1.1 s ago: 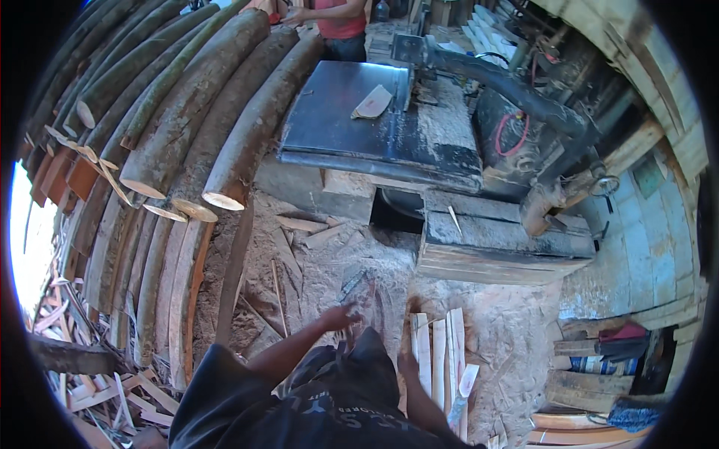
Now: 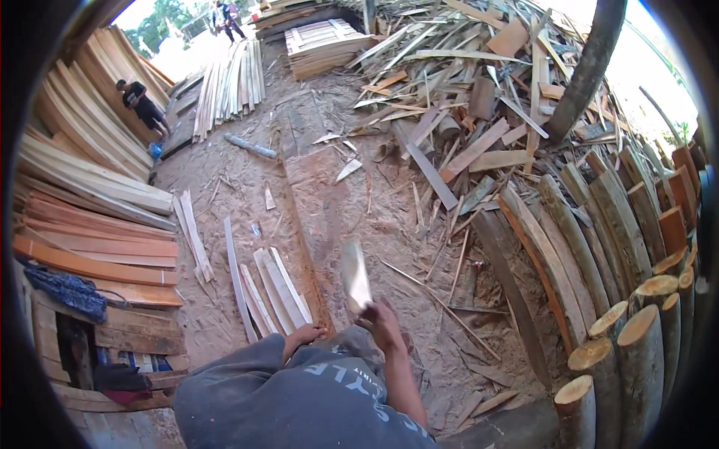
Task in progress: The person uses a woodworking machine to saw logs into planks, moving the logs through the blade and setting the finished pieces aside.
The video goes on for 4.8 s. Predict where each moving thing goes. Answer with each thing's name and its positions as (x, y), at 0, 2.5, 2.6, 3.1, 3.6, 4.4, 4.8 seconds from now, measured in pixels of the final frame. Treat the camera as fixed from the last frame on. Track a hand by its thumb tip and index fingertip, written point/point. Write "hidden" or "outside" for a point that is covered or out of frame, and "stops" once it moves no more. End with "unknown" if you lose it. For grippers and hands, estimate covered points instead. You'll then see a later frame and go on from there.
left hand: (326, 328)/(323, 330) (443, 323)/(439, 319) (449, 344)/(446, 340) (460, 365)/(458, 356) outside outside (439, 447)/(433, 446)
right hand: (378, 308)/(371, 300) (364, 379)/(361, 377) (373, 390)/(373, 390) (368, 392)/(365, 389) outside outside outside/(437, 445)

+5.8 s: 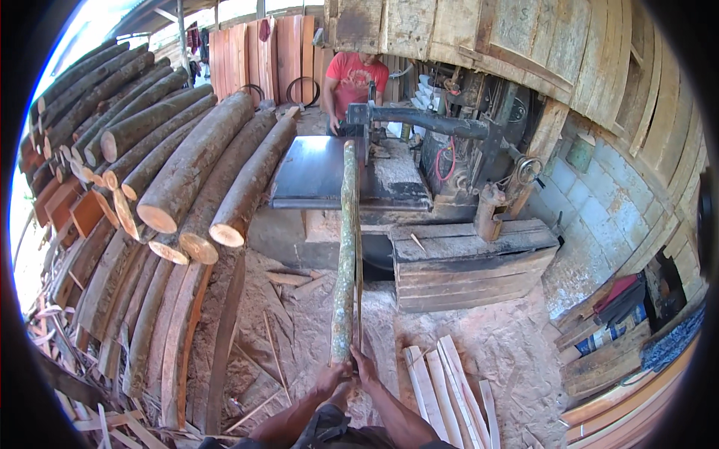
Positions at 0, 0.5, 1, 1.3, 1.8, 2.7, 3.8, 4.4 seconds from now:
slender mottled log with pale sawn faces: (347, 241) (348, 219) (342, 161) (353, 153) (370, 139) (370, 139) (359, 167) (361, 190)
long greenish bark slab: (358, 247) (389, 284) (381, 298) (431, 403) hidden hidden hidden hidden
left hand: (345, 363)/(351, 366) (349, 327)/(353, 326) (331, 214)/(337, 223) (427, 340)/(433, 347) (366, 366)/(360, 361) (326, 347)/(322, 349) (354, 225)/(360, 233) (357, 281)/(363, 291)
right hand: (355, 348)/(349, 352) (402, 418)/(417, 414) (401, 438)/(422, 435) outside (407, 444)/(413, 440) (400, 349)/(403, 351) (358, 230)/(357, 234) (358, 294)/(361, 289)

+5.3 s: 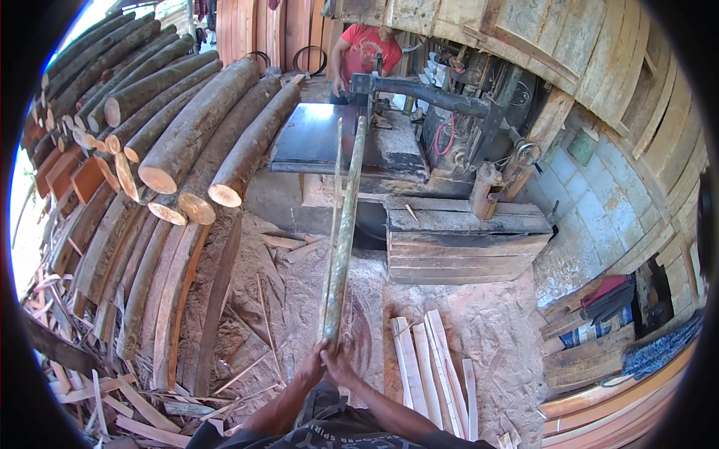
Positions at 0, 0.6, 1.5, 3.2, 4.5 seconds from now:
slender mottled log with pale sawn faces: (347, 219) (341, 193) (350, 108) (350, 108) (345, 138)
thin wavy wood slab: (334, 224) (310, 208) (347, 314) hidden hidden
left hand: (323, 342)/(332, 343) (322, 298)/(327, 302) (304, 255)/(322, 264) (318, 270)/(315, 272) (332, 217)/(322, 213)
right hand: (320, 356)/(335, 342) (328, 298)/(338, 292) (378, 431)/(398, 415) (378, 265)/(380, 268) (341, 217)/(346, 216)

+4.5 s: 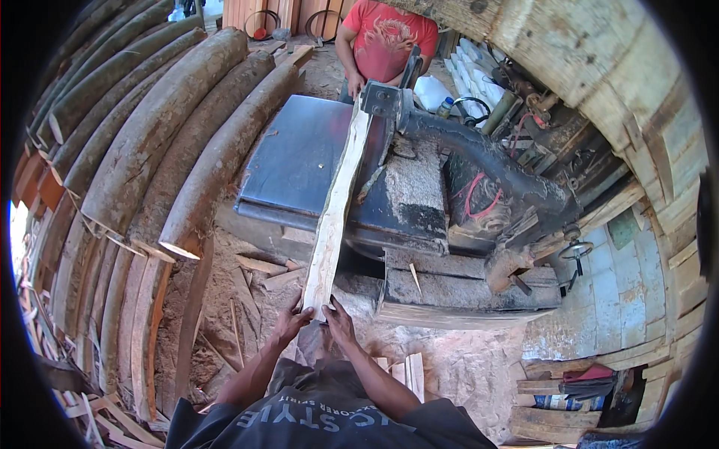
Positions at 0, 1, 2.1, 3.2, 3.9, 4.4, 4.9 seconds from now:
slender mottled log with pale sawn faces: (340, 196) (309, 355) (324, 201) (390, 138) (390, 138) (379, 172) (370, 256)
left hand: (311, 310)/(300, 291) (286, 418)/(278, 394) (301, 305)/(293, 290) (278, 403)/(277, 396) (297, 341)/(293, 337) (340, 263)/(327, 250) (339, 332)/(328, 311)
right hand: (325, 308)/(331, 297) (301, 419)/(310, 403) (354, 241)/(364, 236) (418, 437)/(426, 437) (360, 307)/(360, 303) (353, 271)/(360, 267) (349, 336)/(355, 324)

